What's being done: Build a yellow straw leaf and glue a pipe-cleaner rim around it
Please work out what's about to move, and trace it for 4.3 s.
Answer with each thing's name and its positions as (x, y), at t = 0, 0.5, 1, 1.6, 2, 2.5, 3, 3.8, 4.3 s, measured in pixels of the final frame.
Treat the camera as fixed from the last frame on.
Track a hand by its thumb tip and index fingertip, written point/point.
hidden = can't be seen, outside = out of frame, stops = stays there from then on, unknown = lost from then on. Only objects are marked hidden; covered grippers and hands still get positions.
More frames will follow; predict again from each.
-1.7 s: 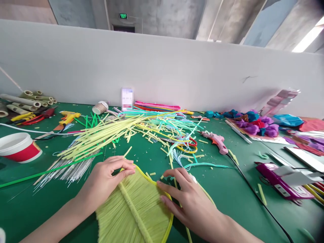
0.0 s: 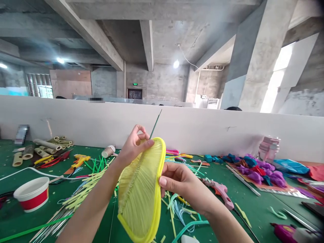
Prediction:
yellow straw leaf with green stem: (142, 189) (144, 189) (145, 167) (148, 171) (147, 172) (151, 173) (153, 170) (168, 180) (167, 177)
left hand: (153, 139)/(144, 134) (156, 142)/(143, 135) (143, 132)/(127, 127) (148, 134)/(130, 130) (149, 137)/(132, 131) (154, 147)/(139, 137) (157, 150)/(147, 126) (173, 172)/(165, 136) (172, 166)/(163, 133)
right hand: (158, 184)/(157, 182) (160, 178)/(155, 181) (169, 159)/(165, 153) (175, 163)/(170, 155) (169, 164)/(170, 156) (174, 170)/(170, 163) (179, 158)/(173, 151) (184, 175)/(184, 170) (182, 170)/(177, 158)

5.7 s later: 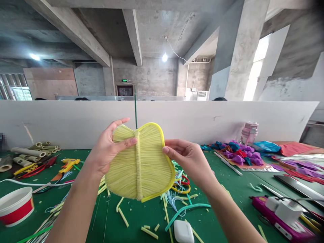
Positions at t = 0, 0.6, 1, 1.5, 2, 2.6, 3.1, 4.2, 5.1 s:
yellow straw leaf with green stem: (140, 163) (135, 153) (134, 153) (132, 149) (130, 147) (129, 145) (132, 144) (130, 135) (138, 122)
left hand: (140, 139)/(129, 119) (127, 132)/(115, 114) (126, 131)/(114, 114) (122, 129)/(111, 113) (119, 127)/(108, 114) (118, 126)/(108, 115) (117, 124)/(106, 114) (103, 118)/(96, 107) (134, 129)/(119, 114)
right hand: (162, 150)/(160, 145) (166, 150)/(161, 146) (168, 148)/(160, 144) (169, 151)/(161, 143) (167, 156)/(159, 137) (162, 168)/(160, 133) (160, 166)/(162, 131) (152, 169)/(149, 172) (159, 155)/(155, 159)

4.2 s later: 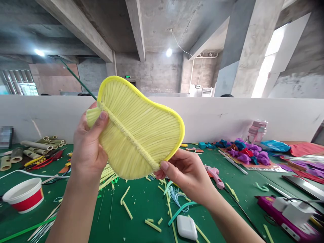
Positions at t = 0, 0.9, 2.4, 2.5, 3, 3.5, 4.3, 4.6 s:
yellow straw leaf with green stem: (136, 130) (144, 117) (155, 135) (154, 136) (146, 132) (155, 145) (163, 154) (163, 155)
left hand: (108, 111)/(101, 101) (140, 123)/(124, 108) (148, 133)/(148, 127) (147, 133)/(148, 128) (142, 136)/(146, 132) (153, 143)/(159, 140) (162, 147)/(162, 144) (162, 144)/(161, 144)
right hand: (159, 165)/(155, 168) (166, 151)/(161, 155) (175, 146)/(173, 148) (190, 136)/(184, 139) (198, 128)/(193, 143) (170, 158)/(166, 154) (177, 137)/(175, 142) (175, 142)/(172, 141)

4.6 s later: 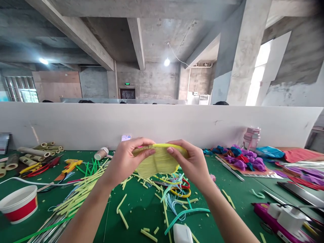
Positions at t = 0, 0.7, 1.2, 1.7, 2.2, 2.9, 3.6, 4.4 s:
yellow straw leaf with green stem: (157, 160) (155, 172) (150, 169) (150, 166) (149, 167) (148, 165) (145, 146) (137, 155)
left hand: (156, 150)/(156, 150) (154, 153)/(153, 149) (149, 149)/(148, 145) (146, 146)/(146, 140) (140, 136)/(152, 142) (142, 141)/(143, 142) (131, 131)/(130, 134) (126, 145)/(129, 145)
right hand: (168, 148)/(166, 147) (170, 146)/(166, 147) (169, 145)/(165, 146) (167, 156)/(160, 146) (159, 177)/(150, 163) (169, 147)/(165, 148) (166, 147)/(166, 152) (165, 165)/(162, 161)

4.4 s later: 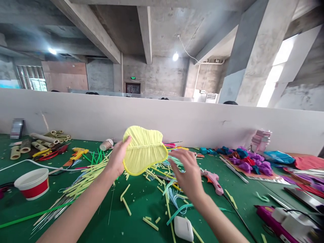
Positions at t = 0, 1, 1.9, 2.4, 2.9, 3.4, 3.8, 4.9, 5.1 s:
yellow straw leaf with green stem: (143, 148) (148, 165) (142, 178) (143, 182) (145, 180) (150, 182) (146, 175) (147, 211) (147, 211)
pink hot glue gun: (213, 180) (213, 180) (211, 172) (215, 175) (187, 166) (163, 186) (177, 174) (189, 168) (178, 158)
left hand: (133, 137)/(136, 138) (133, 159)/(136, 154) (129, 167)/(135, 167) (132, 169)/(136, 168) (131, 170)/(138, 170) (137, 181)/(142, 175) (133, 176)/(136, 170) (130, 154)/(128, 151) (129, 154)/(127, 151)
right hand: (172, 160)/(168, 156) (171, 175)/(168, 177) (200, 167)/(209, 170) (212, 177)/(221, 177) (182, 171)/(188, 175) (166, 193)/(167, 193) (171, 179)/(179, 187) (180, 170)/(184, 177) (172, 157)/(173, 162)

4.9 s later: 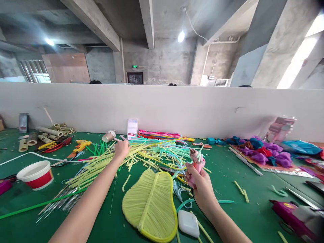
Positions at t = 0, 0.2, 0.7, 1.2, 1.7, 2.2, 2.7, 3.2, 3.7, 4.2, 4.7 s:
pink hot glue gun: (196, 163) (184, 151) (156, 132) (151, 136) (153, 135) (150, 135) (147, 134) stops
right hand: (186, 164)/(190, 171) (177, 150)/(177, 155) (153, 132)/(150, 136) (150, 133)/(145, 138) (150, 133)/(146, 137) (147, 134)/(145, 135) (144, 134)/(143, 135) (142, 135)/(141, 136) stops

